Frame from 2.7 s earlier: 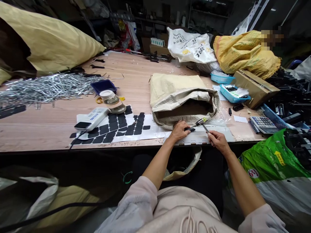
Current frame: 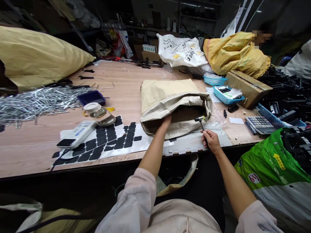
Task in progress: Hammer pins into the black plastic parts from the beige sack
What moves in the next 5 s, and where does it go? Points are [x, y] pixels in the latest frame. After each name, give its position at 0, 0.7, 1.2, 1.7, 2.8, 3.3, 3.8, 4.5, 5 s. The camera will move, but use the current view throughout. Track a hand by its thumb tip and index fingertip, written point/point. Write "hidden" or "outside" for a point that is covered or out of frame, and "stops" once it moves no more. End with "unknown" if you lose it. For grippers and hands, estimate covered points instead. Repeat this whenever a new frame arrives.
small hammer: [202, 127] [203, 131] [198, 139] [194, 133] [197, 127] [197, 126] [198, 127] [202, 133] [198, 138]
right hand: [203, 132]/[201, 133] [203, 137]/[201, 136] [202, 144]/[199, 141] [197, 138]/[196, 137] [197, 130]/[199, 133] [197, 130]/[199, 133] [198, 130]/[200, 133] [203, 138]/[203, 140] [202, 143]/[200, 143]

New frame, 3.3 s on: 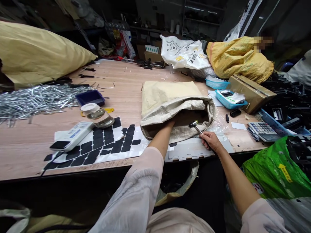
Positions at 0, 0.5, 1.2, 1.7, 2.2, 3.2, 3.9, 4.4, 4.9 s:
small hammer: [199, 131] [199, 131] [204, 138] [200, 143] [199, 135] [193, 133] [201, 131] stops
black plastic part: hidden hidden [186, 142] [185, 141] [186, 141] [187, 140] [187, 164] hidden hidden
right hand: [199, 135]/[201, 138] [200, 135]/[201, 138] [205, 143]/[205, 146] [204, 149]/[202, 149] [200, 140]/[201, 143] [189, 140]/[191, 141] [198, 134]/[198, 138] [198, 135]/[199, 139] [198, 134]/[201, 139]

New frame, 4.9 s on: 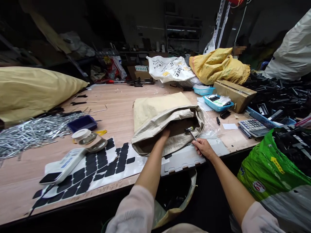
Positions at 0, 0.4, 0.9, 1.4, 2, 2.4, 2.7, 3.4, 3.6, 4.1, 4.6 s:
small hammer: [193, 136] [195, 137] [196, 151] [193, 151] [192, 141] [196, 138] [195, 138] [195, 138] [195, 137] [195, 146] [193, 149]
black plastic part: hidden [181, 153] [181, 151] [181, 152] [183, 152] [179, 175] hidden hidden hidden hidden hidden
left hand: [173, 124]/[173, 123] [182, 156]/[182, 152] [182, 154]/[182, 151] [182, 154]/[183, 150] [181, 154]/[182, 151] [177, 179]/[176, 176] [176, 145]/[176, 140] [175, 126]/[176, 123] [180, 147]/[181, 144] [180, 153]/[181, 150] [181, 153]/[182, 150]
right hand: [192, 141]/[195, 146] [195, 140]/[195, 143] [199, 155]/[201, 162] [196, 156]/[195, 159] [193, 143]/[194, 147] [196, 140]/[196, 143] [194, 141]/[194, 144] [195, 139]/[195, 144] [195, 139]/[195, 143] [197, 151]/[197, 154] [196, 154]/[196, 155]

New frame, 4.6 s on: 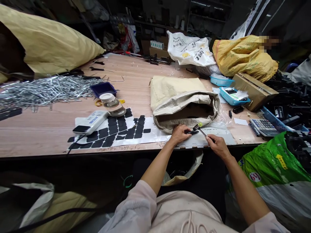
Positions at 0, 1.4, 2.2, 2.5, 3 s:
small hammer: [203, 133] [209, 123] [209, 124] [205, 131] [203, 132]
right hand: [206, 137]/[204, 139] [208, 125]/[207, 128] [209, 127]/[207, 131] [209, 136]/[207, 138] [206, 137]/[203, 137]

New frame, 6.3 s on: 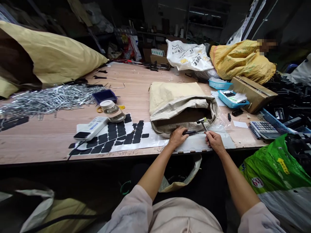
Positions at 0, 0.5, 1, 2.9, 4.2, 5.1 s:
small hammer: [205, 128] [204, 136] [201, 137] [209, 127] [200, 137] [208, 128]
black plastic part: hidden hidden hidden hidden [190, 134] [181, 157]
left hand: [188, 135]/[189, 130] [190, 138]/[190, 136] [190, 138]/[191, 136] unknown
right hand: [205, 132]/[204, 135] [206, 141]/[205, 141] [204, 142]/[201, 141] [210, 129]/[207, 133] [204, 141]/[202, 141] [208, 129]/[206, 132]

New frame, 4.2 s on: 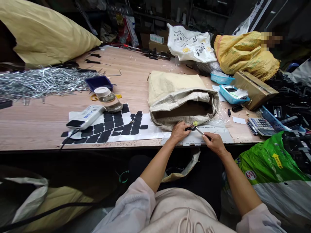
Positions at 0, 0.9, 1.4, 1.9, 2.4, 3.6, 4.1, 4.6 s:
small hammer: [200, 131] [209, 122] [209, 121] [209, 121] [210, 122] [202, 124] [211, 122] [210, 121]
black plastic part: [190, 128] [180, 149] hidden hidden hidden hidden hidden hidden
black plastic part: hidden hidden hidden hidden [190, 129] [190, 128] [180, 144] hidden
left hand: [190, 130]/[192, 128] [182, 154]/[181, 152] unknown
right hand: [204, 135]/[202, 135] [208, 124]/[206, 127] [208, 123]/[206, 127] [208, 123]/[206, 127] [209, 126]/[207, 128] [203, 129]/[202, 132] [210, 123]/[208, 126] [210, 123]/[207, 126]

